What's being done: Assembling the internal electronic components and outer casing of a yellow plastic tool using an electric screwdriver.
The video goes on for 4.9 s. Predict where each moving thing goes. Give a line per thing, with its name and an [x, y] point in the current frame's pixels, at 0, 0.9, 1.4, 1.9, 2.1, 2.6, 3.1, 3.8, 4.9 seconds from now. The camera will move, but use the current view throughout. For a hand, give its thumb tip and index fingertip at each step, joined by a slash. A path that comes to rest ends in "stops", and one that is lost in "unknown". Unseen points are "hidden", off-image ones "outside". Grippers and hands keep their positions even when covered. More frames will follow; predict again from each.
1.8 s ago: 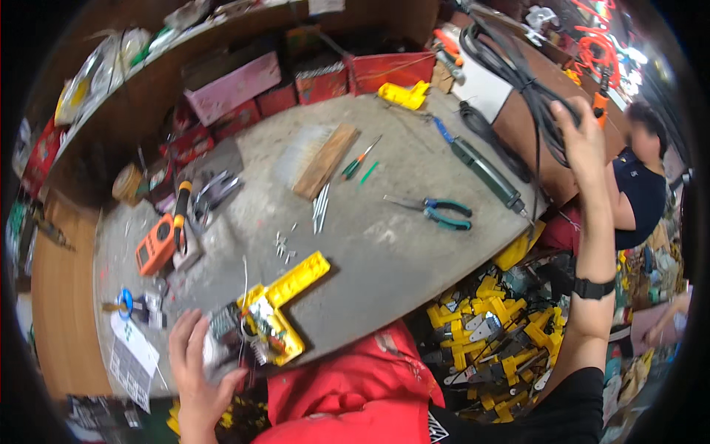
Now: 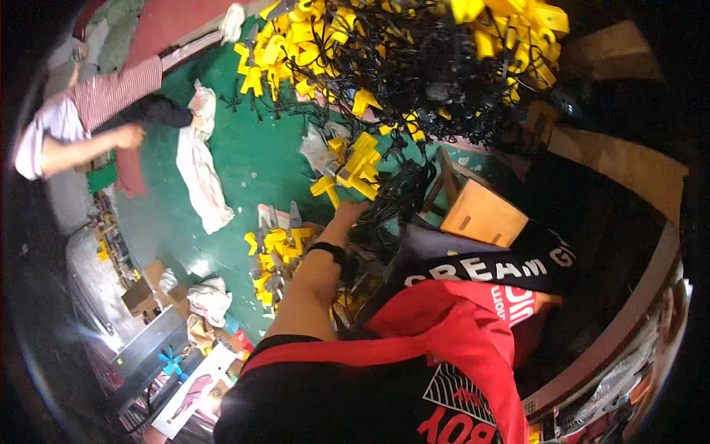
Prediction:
coiled black cable bundle: [390, 202] [398, 187] [397, 194] [401, 193] [405, 178] [396, 166] [410, 186] hidden hidden
left hand: [368, 202]/[360, 208] [362, 186]/[363, 185] [371, 190]/[378, 188] [374, 185]/[381, 184] [382, 174]/[387, 177] [396, 165]/[394, 171] [411, 199]/[396, 189] [352, 110]/[340, 98] unknown

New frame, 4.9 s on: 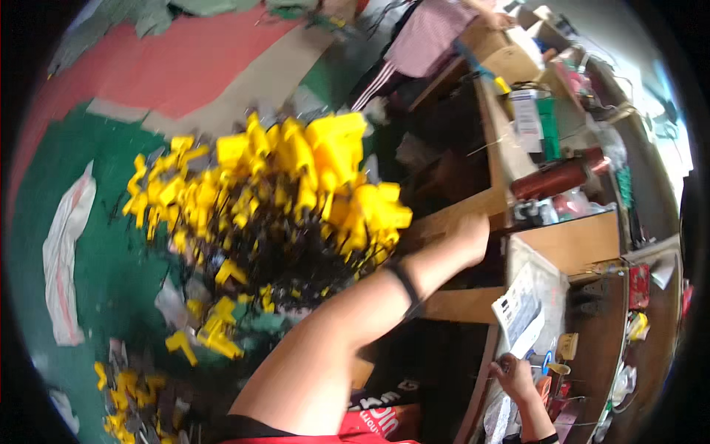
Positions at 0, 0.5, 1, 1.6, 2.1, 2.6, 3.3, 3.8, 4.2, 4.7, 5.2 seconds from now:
left hand: [477, 237]/[479, 228] [496, 391]/[500, 386] [500, 354]/[497, 351] [508, 354]/[508, 351] outside outside outside outside outside outside outside
right hand: [493, 367]/[504, 367] [512, 427]/[515, 421] outside outside outside outside outside outside outside outside outside

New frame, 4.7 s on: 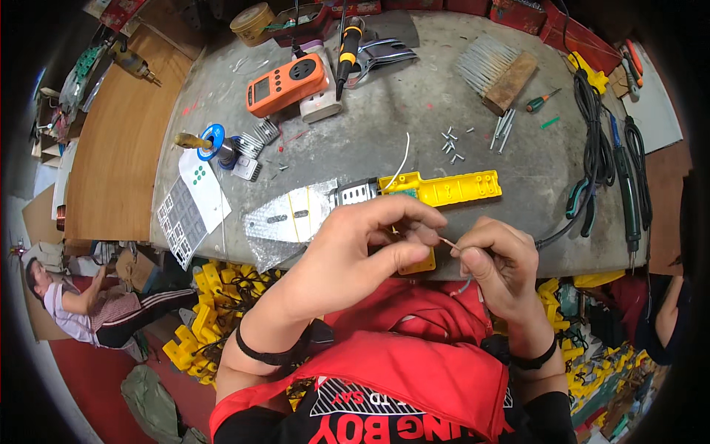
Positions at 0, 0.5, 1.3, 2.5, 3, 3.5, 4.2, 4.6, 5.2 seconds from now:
yellow tool with open casing and metal plate: [372, 193] [372, 193] [372, 193] [372, 193] [372, 193] [372, 193] [381, 220] [380, 217] [380, 212]
bundled black power cord: [597, 144] [608, 160] [610, 158] [612, 164] [614, 164] [610, 163] [575, 135] [570, 134] [576, 129]
left hand: [431, 262]/[435, 227] [394, 243]/[391, 238] [351, 203]/[347, 201] [358, 220]/[362, 214] [363, 218]/[341, 229] [361, 235]/[335, 245] [370, 240]/[354, 185] [373, 239]/[359, 184] [373, 234]/[362, 183]
right hand: [460, 256]/[462, 252] [398, 255]/[414, 240] [372, 244]/[383, 240] [395, 259]/[392, 252] [403, 253]/[408, 242] [405, 263]/[414, 252] [448, 217]/[451, 208] [437, 216]/[439, 208] [437, 211]/[439, 204]

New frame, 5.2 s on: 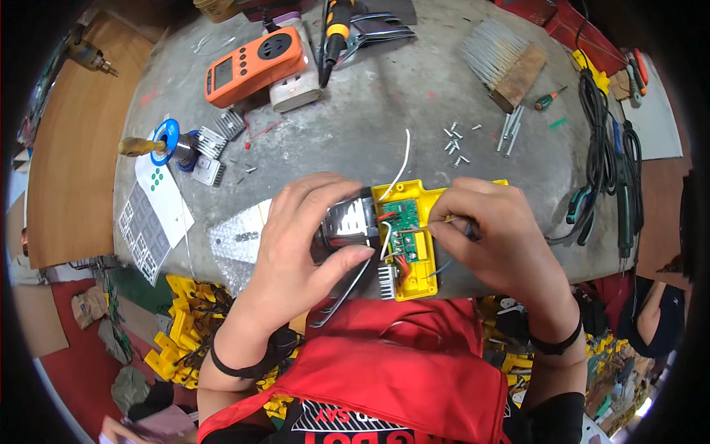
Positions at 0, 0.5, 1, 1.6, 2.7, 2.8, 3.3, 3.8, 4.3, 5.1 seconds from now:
yellow tool with open casing and metal plate: [377, 228] [430, 268] [496, 201] stops
bundled black power cord: [635, 166] [635, 166] [634, 199] [646, 168] [575, 429] [561, 428] [520, 417] [526, 417] [473, 438] [418, 438]
left hand: [368, 253]/[355, 192] [376, 209]/[374, 198] [379, 212]/[377, 197] [369, 204]/[370, 194] [369, 169]/[371, 156] [368, 165]/[366, 153] [368, 164]/[367, 148] [368, 166]/[367, 152] [380, 179]/[377, 162] [348, 157]/[347, 143]
right hand: [443, 225]/[446, 218] [396, 215]/[401, 212] [647, 151]/[652, 146] [652, 202]/[659, 204] [574, 441]/[572, 437] [561, 441]/[559, 437] [528, 428]/[524, 424] [532, 430]/[532, 426] [477, 438]/[473, 437] [426, 437]/[418, 438]

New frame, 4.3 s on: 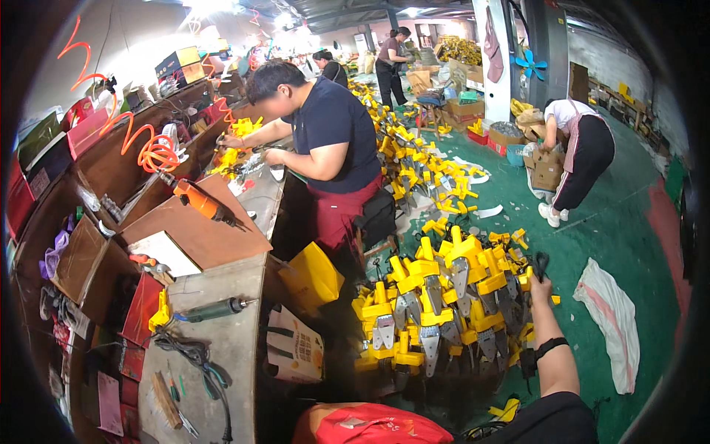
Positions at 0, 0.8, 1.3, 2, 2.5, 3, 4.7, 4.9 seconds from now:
bundled black power cord: [540, 270] [565, 320] [567, 323] [489, 114] hidden hidden hidden hidden
right hand: [533, 276]/[535, 279] [558, 322]/[562, 326] [563, 328]/[569, 331] [506, 140]/[514, 133] [426, 207]/[423, 198] [258, 342]/[249, 341] unknown

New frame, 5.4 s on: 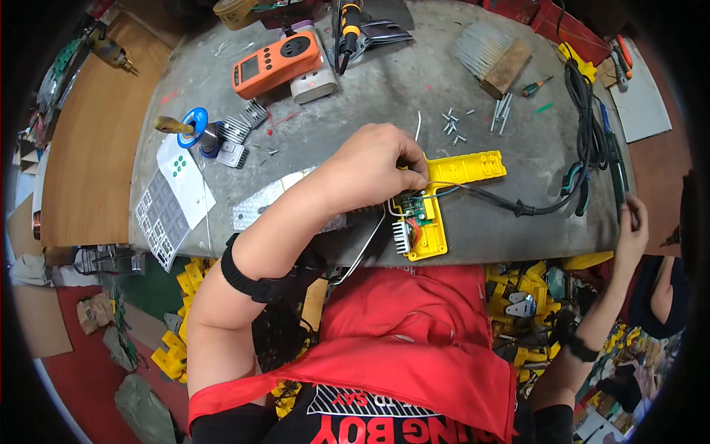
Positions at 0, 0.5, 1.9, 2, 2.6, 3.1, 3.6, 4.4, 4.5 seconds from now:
dark green electric screwdriver: [618, 178] [616, 164] [503, 177] [492, 175] [418, 148] [436, 157] [419, 166] [632, 168] [645, 166]
right hand: [617, 203]/[621, 192] [617, 184]/[625, 172] [576, 204]/[506, 92] [571, 209]/[498, 91] [487, 137]/[438, 80] [576, 181]/[479, 68] [590, 225]/[476, 97] [666, 153]/[634, 107] [658, 141]/[636, 115]

